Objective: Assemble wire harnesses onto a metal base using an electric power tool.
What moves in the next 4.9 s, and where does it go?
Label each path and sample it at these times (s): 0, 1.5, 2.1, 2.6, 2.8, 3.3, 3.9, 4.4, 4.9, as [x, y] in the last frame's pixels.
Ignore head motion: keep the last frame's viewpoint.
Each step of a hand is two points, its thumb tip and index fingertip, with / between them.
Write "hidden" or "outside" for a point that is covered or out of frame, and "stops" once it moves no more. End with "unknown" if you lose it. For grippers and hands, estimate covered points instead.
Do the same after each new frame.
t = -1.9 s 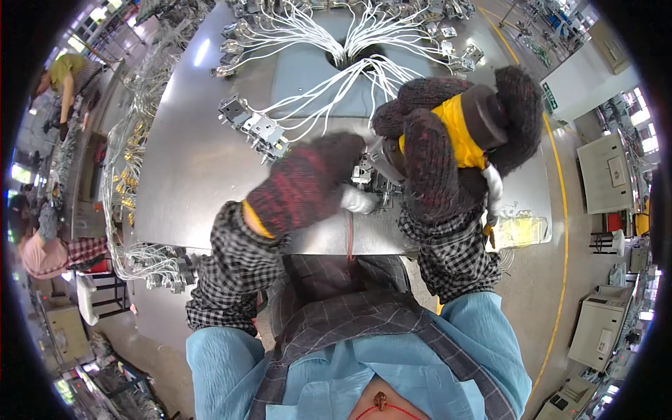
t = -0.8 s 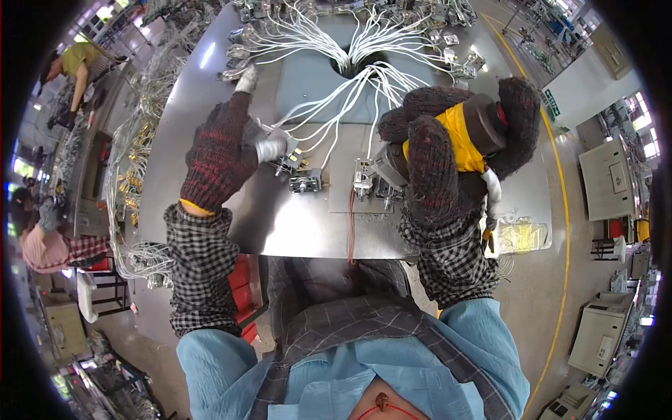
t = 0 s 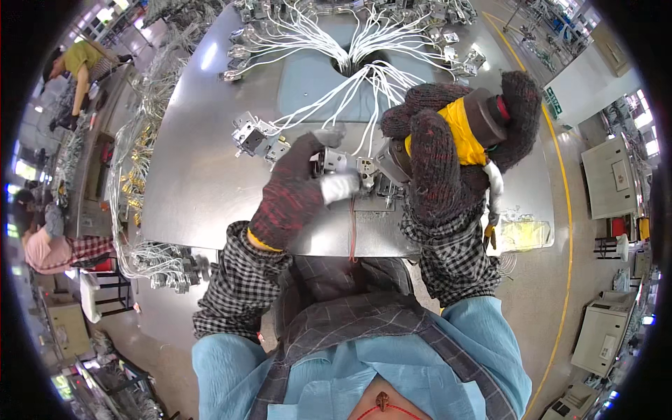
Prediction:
yellow-taped electric screwdriver: [456, 132] [445, 128] [446, 129] [449, 132] [450, 133] [449, 133] [442, 141] [447, 121] [472, 120]
metal thermostat with white wire: [336, 163] [358, 176] stops
metal thermostat with white wire: [250, 135] [250, 135] [250, 135] [250, 135] [250, 135] [261, 127] [255, 142] [331, 163] [354, 168]
metal thermostat with white wire: hidden [215, 37] [229, 88] [243, 95] [244, 99] [271, 147] stops
left hand: [352, 179]/[340, 141] [245, 77]/[250, 42] [273, 133]/[276, 112] [264, 98]/[254, 76] [264, 113]/[259, 96] [266, 124]/[262, 100] [265, 148]/[265, 118] [350, 194]/[339, 141] [364, 196]/[359, 145]
right hand: [418, 119]/[512, 68] [389, 127]/[450, 64] [398, 122]/[461, 69] [415, 122]/[503, 68] [412, 121]/[498, 70] [419, 117]/[503, 72] [411, 131]/[504, 81] [427, 110]/[504, 52] [467, 97]/[532, 65]

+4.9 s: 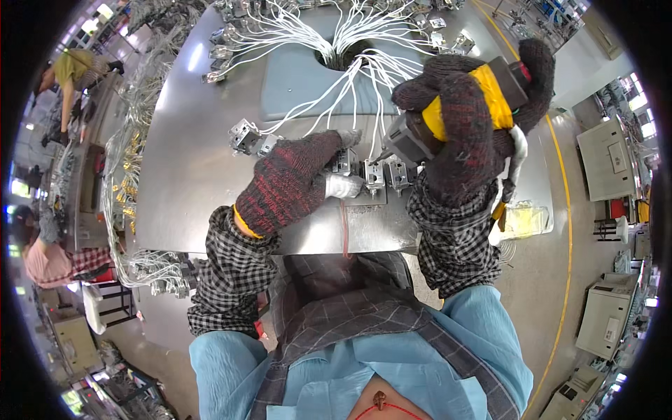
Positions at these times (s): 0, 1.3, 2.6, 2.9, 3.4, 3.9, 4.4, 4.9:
yellow-taped electric screwdriver: [467, 107] [433, 122] [493, 115] [468, 112] [434, 119] [448, 114] [469, 117] [443, 125]
metal thermostat with white wire: hidden [323, 171] [362, 161] [357, 166] [353, 171] stops
metal thermostat with white wire: [269, 145] [269, 145] [269, 145] [269, 145] [269, 145] [308, 169] [345, 162] [356, 168]
metal thermostat with white wire: [244, 135] [244, 135] [244, 135] [244, 135] [266, 144] [270, 139] stops
left hand: [358, 191]/[350, 138] [336, 191]/[333, 170] [374, 193]/[361, 134] [371, 193]/[353, 146] [278, 160]/[268, 121] [328, 197]/[325, 150] [366, 195]/[346, 144] [362, 195]/[349, 145]
right hand: [461, 83]/[529, 48] [392, 115]/[485, 49] [508, 83]/[548, 65] [460, 97]/[523, 56] [424, 102]/[357, 88] [430, 95]/[473, 42] [454, 96]/[534, 60] [390, 118]/[481, 51]

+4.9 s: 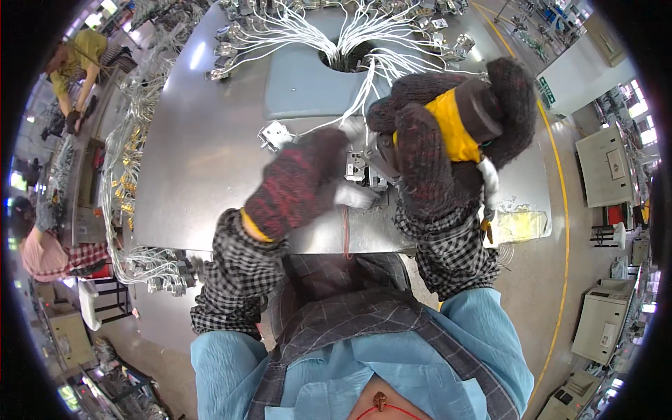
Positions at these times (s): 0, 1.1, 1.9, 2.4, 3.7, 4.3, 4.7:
yellow-taped electric screwdriver: [445, 126] [491, 119] [451, 124] [440, 123] [477, 119] [466, 124] [448, 125]
metal thermostat with white wire: [357, 168] [394, 195] stops
metal thermostat with white wire: [275, 135] [275, 135] [275, 135] [305, 141] [351, 157] [356, 165] [357, 167]
metal thermostat with white wire: hidden [362, 157] [354, 165] [373, 190] stops
left hand: [362, 195]/[350, 145] [378, 187]/[371, 140] [360, 194]/[346, 146] [313, 163]/[307, 120] [360, 189]/[346, 138] [373, 201]/[355, 147] [371, 200]/[349, 153]
right hand: [393, 119]/[484, 55] [514, 103]/[554, 76] [415, 109]/[510, 60] [398, 108]/[482, 48] [457, 112]/[539, 79] [462, 100]/[533, 64] [424, 109]/[518, 58]

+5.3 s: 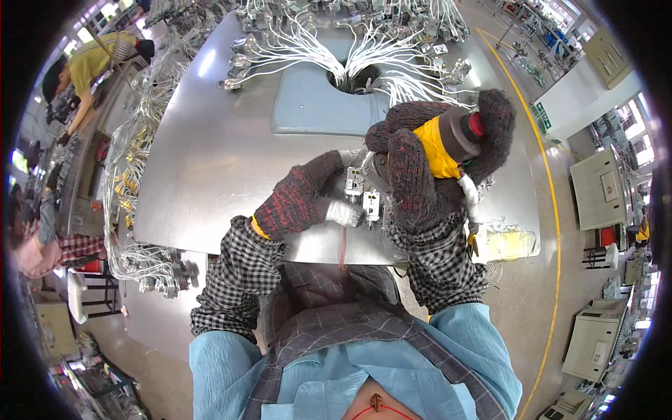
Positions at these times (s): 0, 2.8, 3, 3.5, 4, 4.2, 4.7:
yellow-taped electric screwdriver: [435, 147] [481, 125] [463, 131] [457, 136] [447, 132] [450, 132] [459, 128]
bundle of white-wired thermostats: [294, 48] [294, 48] [294, 48] [286, 49] [282, 144] [299, 126] [286, 104]
metal thermostat with white wire: hidden hidden hidden hidden [305, 212] [320, 203] [320, 190]
left hand: [361, 221]/[357, 162] [116, 202]/[96, 206] [249, 99]/[238, 66] [331, 85]/[337, 65] [355, 99]/[336, 92] [384, 88]/[360, 66] [314, 217]/[329, 179]
right hand: [400, 127]/[458, 76] [504, 109]/[485, 91] [482, 112]/[467, 88] [475, 116]/[469, 97] [469, 113]/[458, 91] [472, 113]/[465, 94] [477, 103]/[470, 76]

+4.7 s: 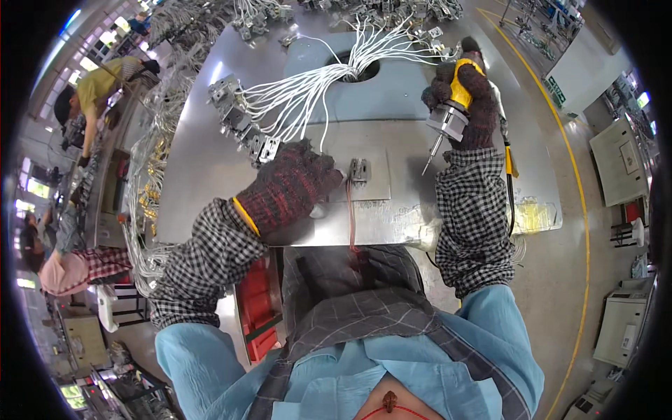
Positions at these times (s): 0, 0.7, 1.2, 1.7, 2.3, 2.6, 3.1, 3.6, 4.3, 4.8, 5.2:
yellow-taped electric screwdriver: [457, 100] [446, 102] [427, 122] [432, 115] [419, 109] [418, 109] [426, 110] [430, 105] [465, 96] [444, 100] [436, 106]
metal thermostat with white wire: [328, 176] [357, 160] [362, 166] [363, 166] [352, 164] [352, 164] [352, 164] [352, 164] [352, 164] hidden hidden
metal thermostat with white wire: [269, 149] [269, 149] [269, 149] [269, 149] [281, 146] [288, 114] [332, 125] [331, 143] [366, 164] [362, 163] [358, 168]
left hand: [327, 205]/[337, 166] [378, 190]/[366, 140] [378, 194]/[365, 149] [370, 192]/[363, 150] [289, 160]/[292, 119] [308, 146]/[312, 97] [353, 154]/[344, 112] [348, 175]/[344, 122] [380, 195]/[378, 151] [370, 191]/[367, 145] [366, 195]/[364, 149]
right hand: [469, 71]/[459, 46] [441, 77]/[494, 44] [414, 102]/[449, 59] [419, 122]/[496, 58] [384, 107]/[463, 42] [391, 101]/[458, 45] [410, 101]/[431, 60] [394, 97]/[429, 51] [484, 85]/[475, 49] [433, 87]/[498, 34] [427, 91]/[496, 43]

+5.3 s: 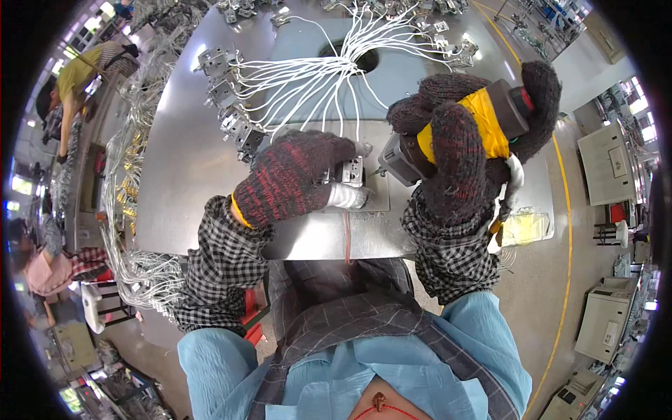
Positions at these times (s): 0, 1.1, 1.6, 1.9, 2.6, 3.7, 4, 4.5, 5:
yellow-taped electric screwdriver: [466, 128] [441, 126] [492, 132] [457, 132] [446, 140] [452, 139] [444, 138] [494, 132] [455, 132]
metal thermostat with white wire: hidden [334, 176] [348, 168] [358, 171] [355, 173] hidden hidden hidden hidden
metal thermostat with white wire: hidden hidden hidden hidden [319, 184] [359, 169] [357, 171] [357, 171] hidden
metal thermostat with white wire: hidden hidden hidden hidden hidden hidden [312, 175] [354, 167] [359, 169]
left hand: [361, 202]/[359, 150] [344, 206]/[338, 150] [371, 199]/[362, 140] [364, 199]/[356, 150] [318, 200]/[333, 167] [365, 207]/[350, 153] [302, 202]/[321, 173] [372, 204]/[359, 141] [373, 196]/[355, 155]
right hand: [456, 109]/[532, 62] [383, 108]/[444, 42] [506, 113]/[576, 90] [457, 133]/[512, 61] [396, 113]/[448, 50] [404, 133]/[486, 64] [388, 133]/[469, 61] [527, 124]/[570, 92] [438, 108]/[523, 63]

